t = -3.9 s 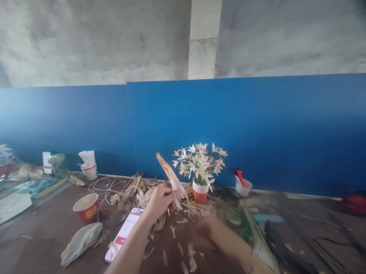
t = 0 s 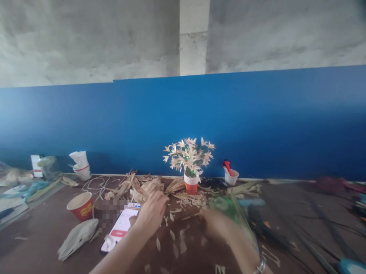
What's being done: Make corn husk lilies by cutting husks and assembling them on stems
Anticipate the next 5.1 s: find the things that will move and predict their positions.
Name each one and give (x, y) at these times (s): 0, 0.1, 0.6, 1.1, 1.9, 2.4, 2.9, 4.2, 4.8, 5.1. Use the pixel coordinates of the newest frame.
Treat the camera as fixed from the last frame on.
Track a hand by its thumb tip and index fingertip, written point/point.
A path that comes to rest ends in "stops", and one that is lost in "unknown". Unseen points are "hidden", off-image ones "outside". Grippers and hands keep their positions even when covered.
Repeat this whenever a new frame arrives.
thin wooden stick: (201, 214) (202, 214) (201, 216) (203, 198) (189, 215) (190, 217) hidden (191, 214) (187, 215) (187, 214)
small corn husk petal: hidden hidden (172, 212) (173, 197) (177, 206) (173, 206) (176, 207) hidden hidden hidden
left hand: (160, 204)/(165, 202) (169, 214)/(171, 215) (169, 216)/(171, 218) (176, 200)/(175, 199) (181, 208)/(181, 211) (176, 205)/(175, 213) (179, 206)/(177, 212) (163, 224)/(170, 226) (165, 223)/(170, 223) (173, 217)/(175, 220)
right hand: (209, 239)/(201, 225) (210, 240)/(201, 227) (203, 233)/(196, 225) (199, 200)/(193, 201) (184, 214)/(178, 206) (188, 217)/(175, 201) unknown

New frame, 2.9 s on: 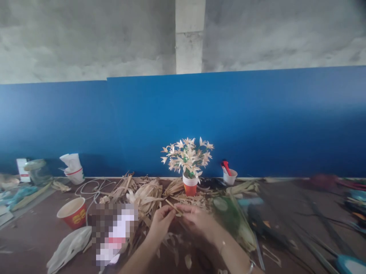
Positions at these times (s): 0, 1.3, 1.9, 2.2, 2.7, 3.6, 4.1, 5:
small corn husk petal: hidden hidden (170, 220) (175, 218) (176, 214) (172, 210) (173, 204) (173, 209)
left hand: (178, 209)/(176, 216) (162, 229)/(169, 230) (164, 228)/(170, 227) (172, 221)/(175, 224) (177, 218)/(176, 221) (175, 207)/(174, 215) (174, 205)/(173, 212) (175, 208)/(175, 210)

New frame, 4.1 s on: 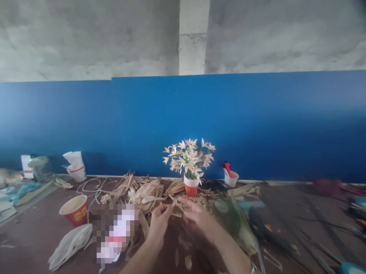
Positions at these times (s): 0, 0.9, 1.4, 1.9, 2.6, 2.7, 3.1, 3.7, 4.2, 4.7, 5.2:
thin wooden stick: (189, 213) (187, 218) (187, 219) (193, 215) (201, 210) (201, 212) (203, 212) (199, 211) (183, 238) (194, 217) (187, 220)
small corn husk petal: (174, 204) (174, 209) (176, 212) (178, 212) (179, 215) (183, 220) (188, 226) (188, 226) hidden hidden hidden
left hand: (175, 205)/(174, 212) (176, 208)/(176, 210) (176, 211)/(173, 211) (178, 209)/(178, 214) (179, 216)/(178, 225) (180, 220)/(179, 227) (188, 250)/(187, 250) (173, 221)/(179, 214) (158, 213)/(165, 210) (178, 216)/(180, 218) (175, 210)/(175, 216)
right hand: (186, 211)/(180, 199) (179, 217)/(173, 207) (182, 218)/(175, 207) unknown

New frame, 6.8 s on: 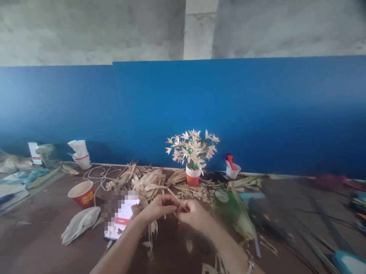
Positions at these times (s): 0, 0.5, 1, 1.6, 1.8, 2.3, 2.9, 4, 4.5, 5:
thin wooden stick: (186, 210) (162, 242) (163, 240) (196, 198) (195, 198) (192, 201) (191, 202) (192, 212) (188, 208) hidden
small corn husk petal: (179, 203) (166, 189) (167, 190) hidden hidden hidden hidden hidden hidden hidden
small corn husk petal: hidden hidden hidden (181, 201) (178, 199) (178, 198) (176, 195) (171, 196) (174, 195) (177, 200)
left hand: (177, 208)/(179, 208) (164, 192)/(168, 189) (165, 192)/(168, 190) (176, 206)/(182, 201) (175, 201)/(179, 200) (176, 195)/(177, 197) (177, 195)/(177, 200) (174, 194)/(172, 202) (176, 194)/(175, 200) (176, 202)/(177, 208)
right hand: (179, 215)/(177, 216) (152, 252)/(150, 243) (150, 253)/(149, 243) (184, 205)/(185, 205) (180, 197)/(179, 200) (183, 194)/(179, 184) (184, 200)/(174, 191) (180, 204)/(171, 191) (175, 196)/(172, 188) (203, 195)/(194, 193)

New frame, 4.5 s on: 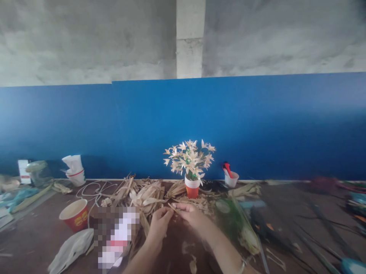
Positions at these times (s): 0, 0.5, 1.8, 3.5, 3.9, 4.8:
thin wooden stick: (189, 223) hidden (217, 253) stops
pale green corn husk: (248, 234) (248, 234) (248, 234) (252, 228) (249, 214) (222, 203)
left hand: (175, 208)/(175, 215) (176, 217)/(177, 224) (200, 228)/(206, 230) (211, 230)/(217, 234) (215, 212)/(217, 214) (206, 204)/(206, 209)
right hand: (175, 210)/(172, 202) (204, 208)/(194, 205) (229, 199)/(222, 198) (237, 201)/(236, 198) (233, 187)/(233, 193) (209, 203)/(208, 199)

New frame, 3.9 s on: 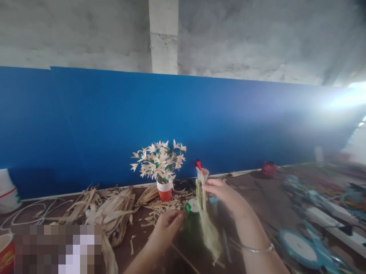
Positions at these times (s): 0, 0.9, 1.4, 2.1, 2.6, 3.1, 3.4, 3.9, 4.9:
pale green corn husk: (208, 221) (181, 214) (185, 215) (179, 214) (175, 216) (173, 219) (173, 214) (165, 216) (170, 210)
left hand: (185, 214)/(187, 215) (175, 208)/(176, 214) (166, 213)/(169, 215) (174, 207)/(170, 211) (178, 209)/(177, 218) (180, 216)/(170, 217) (169, 196)/(166, 206) (172, 211)/(167, 216) (166, 214)/(171, 217)
right hand: (202, 186)/(202, 191) (178, 207)/(177, 203) (183, 217)/(175, 204) (179, 197)/(175, 199) (171, 205)/(173, 209) (167, 207)/(176, 211) (172, 195)/(177, 202) (166, 210)/(167, 215) (168, 212)/(167, 214)

